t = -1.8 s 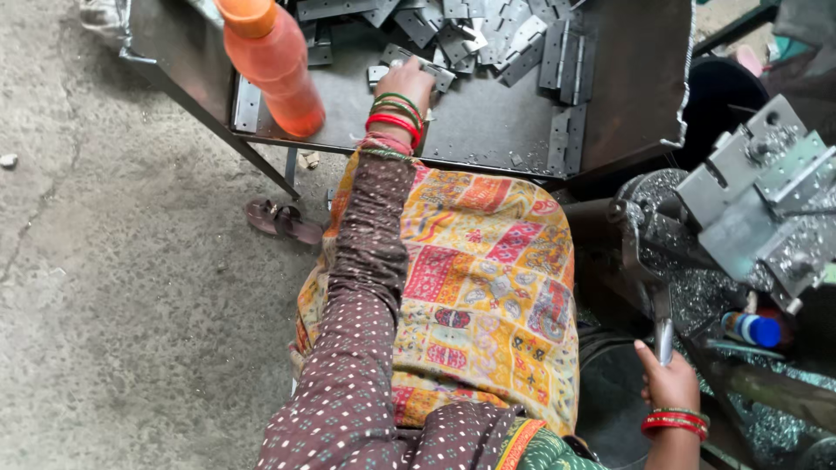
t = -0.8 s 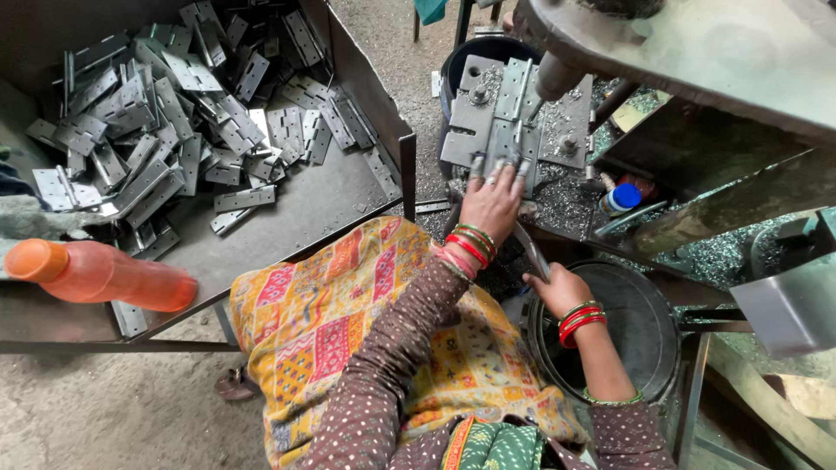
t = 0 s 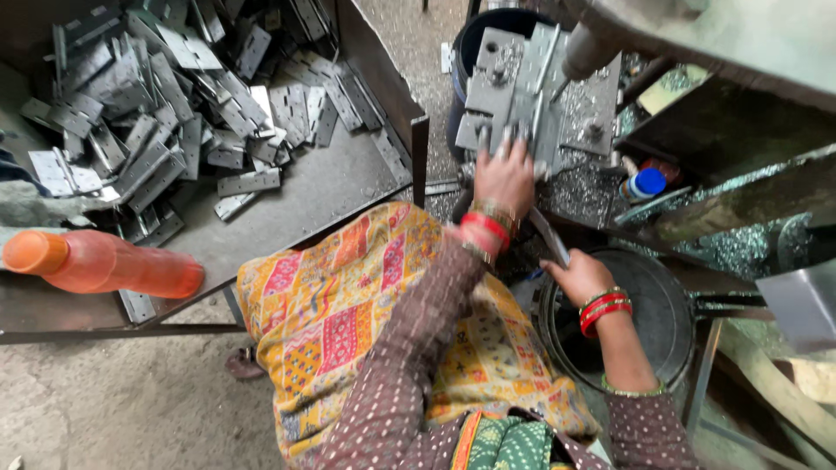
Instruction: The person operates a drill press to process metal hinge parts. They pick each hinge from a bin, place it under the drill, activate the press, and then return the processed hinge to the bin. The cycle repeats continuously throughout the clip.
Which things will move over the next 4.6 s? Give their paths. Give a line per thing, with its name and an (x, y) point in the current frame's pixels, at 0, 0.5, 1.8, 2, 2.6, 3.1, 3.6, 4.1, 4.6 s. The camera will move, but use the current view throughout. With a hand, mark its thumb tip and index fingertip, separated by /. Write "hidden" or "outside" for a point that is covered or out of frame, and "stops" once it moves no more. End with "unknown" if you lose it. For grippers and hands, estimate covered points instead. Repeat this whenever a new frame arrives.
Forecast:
steel hinge: (534, 124) (534, 126) (535, 102) (543, 88) (546, 67) (535, 128) (551, 119) (528, 138) (534, 120)
left hand: (527, 170)/(524, 162) (527, 167)/(521, 159) (523, 151)/(522, 143) (531, 131)/(530, 127) (528, 118)/(526, 116) (523, 185)/(523, 169) (561, 137)/(560, 131) (542, 177)/(512, 147) (524, 147)/(518, 137)
right hand: (543, 264)/(567, 272) (539, 270)/(562, 279) (534, 264)/(553, 267) (542, 263)/(567, 271) (529, 268)/(547, 274) (540, 259)/(562, 265) (539, 259)/(559, 266) (537, 261)/(561, 265) (528, 268)/(547, 270)

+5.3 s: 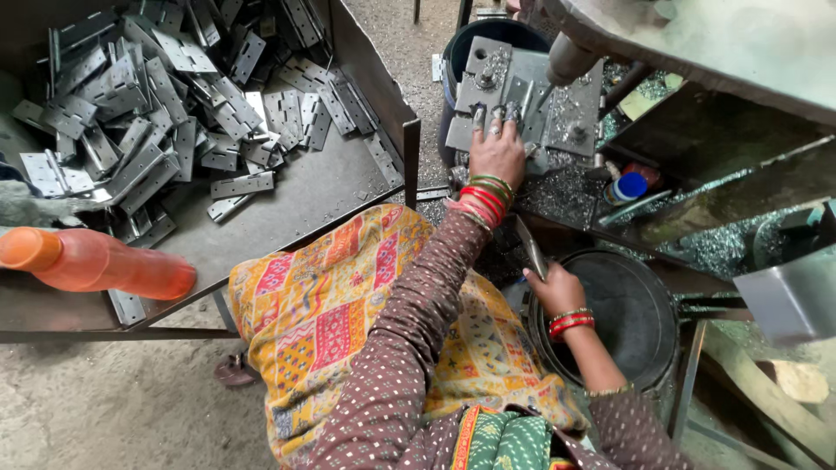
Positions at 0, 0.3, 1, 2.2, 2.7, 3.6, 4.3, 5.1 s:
metal drill press lever: (524, 235) (530, 223) (521, 244) (533, 225) (550, 234) (567, 208) (559, 214) (541, 217)
steel hinge: (525, 111) (520, 107) (523, 102) (531, 79) stops
steel hinge: (242, 185) (242, 185) (242, 185) (242, 185) (242, 185) (242, 185) (263, 200) (317, 209)
steel hinge: (230, 206) (230, 206) (230, 206) (230, 206) (230, 206) (278, 222) (299, 217) (283, 224)
left hand: (519, 147)/(510, 139) (513, 141)/(509, 136) (508, 142)/(505, 133) (516, 128)/(512, 131) (474, 146)/(473, 122) (293, 207)/(290, 193) (290, 200)/(281, 182) (333, 225)/(325, 196)
right hand: (524, 270)/(544, 276) (535, 261)/(557, 266) (517, 270)/(537, 273) (533, 259)/(556, 265) (540, 259)/(564, 270) (581, 251)/(605, 265) (563, 253)/(590, 267) (546, 255)/(570, 270)

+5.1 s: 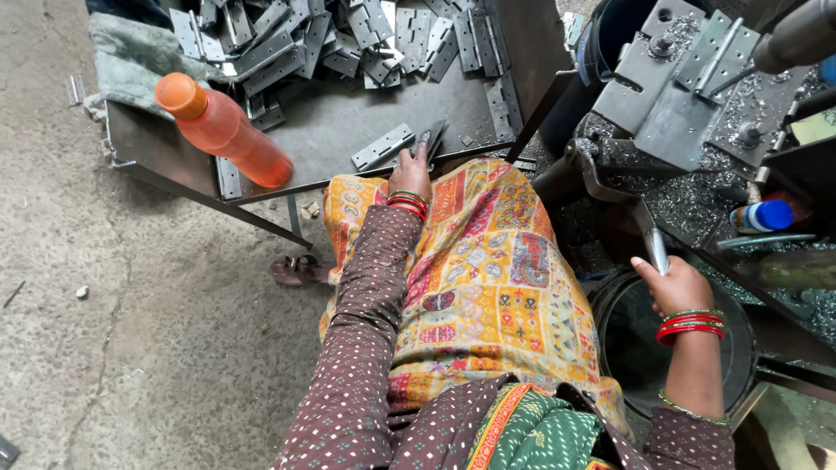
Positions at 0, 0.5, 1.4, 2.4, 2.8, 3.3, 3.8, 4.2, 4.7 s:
metal drill press lever: (644, 219) (637, 220) (635, 208) (621, 225) (625, 227) (607, 239) (606, 240) (604, 243) (600, 245)
steel hinge: (717, 56) (717, 56) (717, 56) (717, 56) (721, 44) (730, 16) hidden hidden hidden
steel hinge: (430, 140) (502, 155) (638, 261) (685, 131) (684, 117) (685, 109) (687, 91) (700, 76) (709, 58)
left hand: (422, 164)/(424, 132) (481, 182)/(475, 144) (590, 258)/(605, 243) (650, 186)/(633, 151) (648, 162)/(640, 147) (637, 150)/(638, 135) (638, 140)/(639, 130) (651, 127)/(651, 123) (652, 106)/(653, 104)
right hand: (635, 260)/(654, 283) (631, 249)/(665, 247) (652, 259)/(637, 257) (608, 260)/(638, 261) (615, 259)/(643, 262) (594, 265)/(617, 263) (591, 264)/(612, 265) (594, 267)/(613, 271) (591, 267)/(609, 274)

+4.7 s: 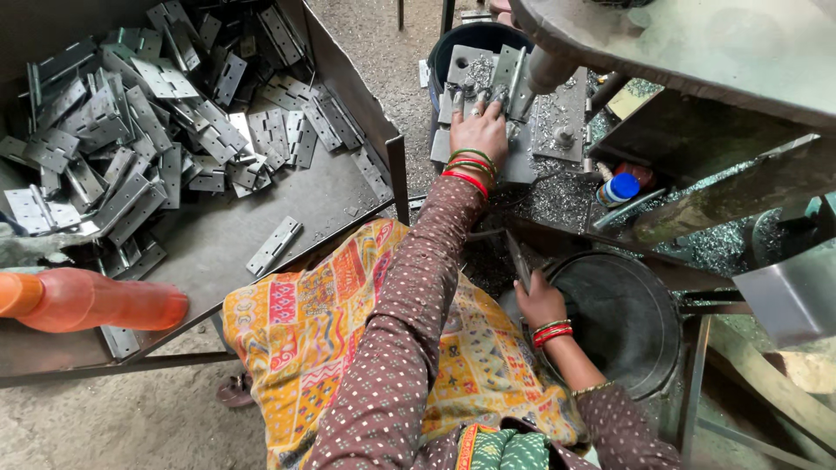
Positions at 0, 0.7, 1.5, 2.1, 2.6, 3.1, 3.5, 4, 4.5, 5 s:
metal drill press lever: (515, 253) (519, 236) (520, 236) (522, 235) (523, 234) (524, 233) (524, 246) (542, 225) (538, 229) (521, 233)
steel hinge: (515, 84) (527, 184) (509, 146) (508, 127) (508, 115) (513, 94) (513, 82) stops
steel hinge: (274, 247) (274, 247) (274, 247) (274, 247) (274, 247) (274, 247) (274, 247) (287, 238) (300, 231) (503, 141)
left hand: (497, 129)/(499, 126) (515, 199)/(515, 194) (520, 180)/(499, 164) (500, 163)/(499, 150) (498, 159)/(501, 145) (498, 151)/(498, 143) (498, 152)/(495, 132) (277, 247)/(267, 215) (302, 228)/(304, 224) (496, 169)/(495, 148)
right hand: (514, 277)/(533, 277) (520, 270)/(545, 269) (522, 268)/(546, 269) (523, 274)/(547, 270) (523, 272)/(547, 268) (523, 269)/(548, 268) (511, 286)/(520, 271) (546, 268)/(569, 273) (540, 267)/(563, 273) (523, 268)/(546, 269)

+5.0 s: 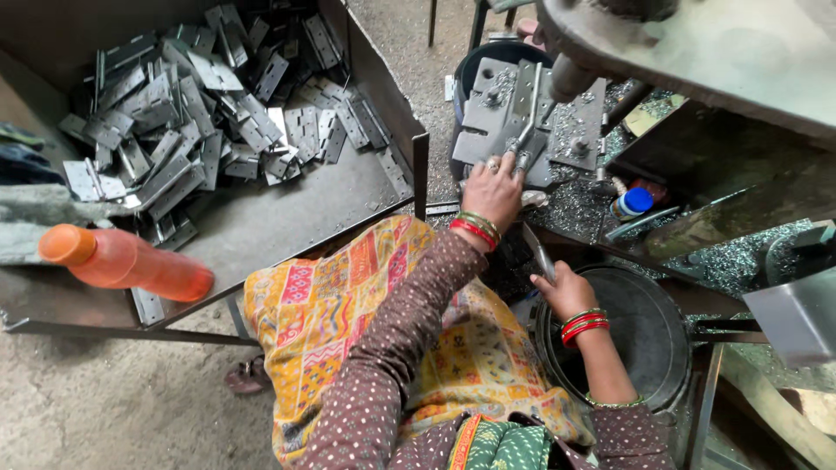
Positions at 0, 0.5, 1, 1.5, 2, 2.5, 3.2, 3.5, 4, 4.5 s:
steel hinge: (533, 94) (537, 81) (536, 82) (538, 79) (539, 78) hidden hidden hidden hidden hidden
steel hinge: (522, 148) (527, 139) (527, 141) (528, 141) (525, 136) (528, 122) (537, 110) (536, 106) (535, 100) (538, 179)
left hand: (513, 177)/(514, 157) (522, 176)/(516, 164) (517, 177)/(516, 167) (517, 175)/(515, 167) (514, 165)/(512, 163) (523, 156)/(516, 156) (527, 152)/(525, 149) (520, 155)/(521, 155) (519, 149)/(520, 152) (535, 193)/(535, 183)

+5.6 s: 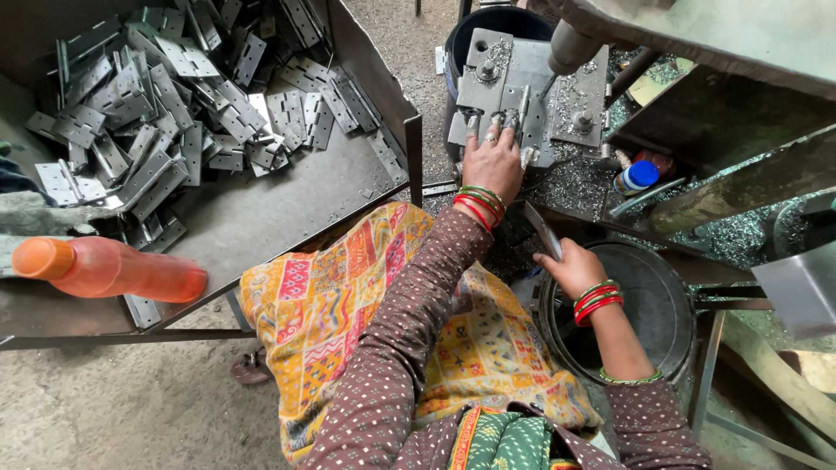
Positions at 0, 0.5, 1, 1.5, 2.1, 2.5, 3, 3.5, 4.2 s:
metal drill press lever: (538, 225) (536, 231) (534, 231) (539, 222) (532, 230) (542, 223) (552, 211) (591, 220) (570, 213)
steel hinge: (522, 117) (526, 116) (524, 115) (525, 100) (533, 82) (534, 68) stops
left hand: (523, 152)/(511, 140) (514, 156)/(511, 146) (515, 149)/(510, 145) (520, 131)/(514, 125) (524, 129)/(521, 125) (521, 118)/(519, 115) (461, 159)/(454, 138) (286, 120)/(264, 104) (321, 179)/(318, 168)
right hand: (534, 259)/(558, 261) (533, 261)/(556, 264) (528, 261)/(551, 260) (532, 254)/(558, 255) (531, 259)/(555, 260) (535, 253)/(562, 257) (555, 251)/(581, 262) (599, 265)/(617, 272) (575, 251)/(602, 262)

